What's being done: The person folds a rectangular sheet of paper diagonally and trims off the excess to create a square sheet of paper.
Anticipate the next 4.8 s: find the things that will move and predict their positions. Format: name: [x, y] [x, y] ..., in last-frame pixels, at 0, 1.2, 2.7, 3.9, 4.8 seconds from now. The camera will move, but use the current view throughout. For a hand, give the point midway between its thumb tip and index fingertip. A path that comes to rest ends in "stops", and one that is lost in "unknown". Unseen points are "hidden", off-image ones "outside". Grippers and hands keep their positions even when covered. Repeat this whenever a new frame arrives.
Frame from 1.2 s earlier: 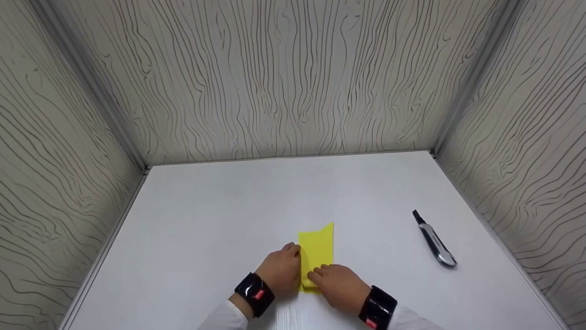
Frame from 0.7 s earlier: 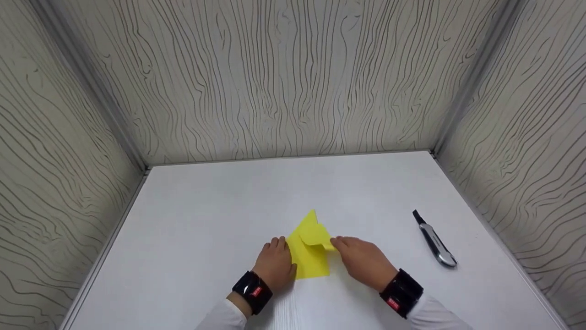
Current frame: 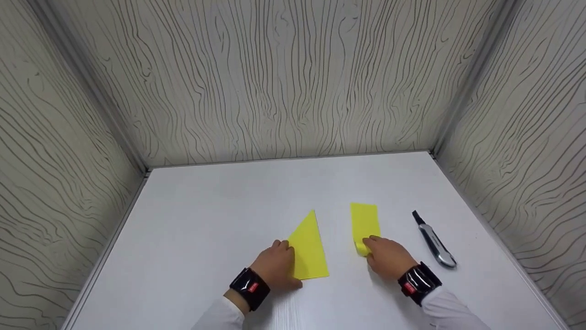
yellow square paper sheet: [309, 252] [313, 247] [319, 238] [304, 250] [302, 249]
left hand: [303, 278] [311, 280] [311, 251] [293, 257] [305, 263]
right hand: [373, 257] [336, 262] [339, 237] [345, 272] [333, 265]

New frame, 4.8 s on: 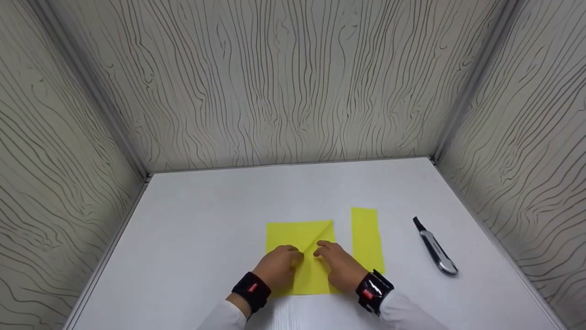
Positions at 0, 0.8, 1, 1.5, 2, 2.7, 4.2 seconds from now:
narrow yellow paper strip: [367, 238] [367, 238] [367, 238] [367, 238] [367, 238] [367, 238] [348, 248]
left hand: [305, 270] [306, 269] [307, 272] [299, 281] [287, 297] [275, 308] [294, 273]
right hand: [333, 272] [320, 269] [320, 267] [322, 259] [327, 247] [329, 246] [351, 258]

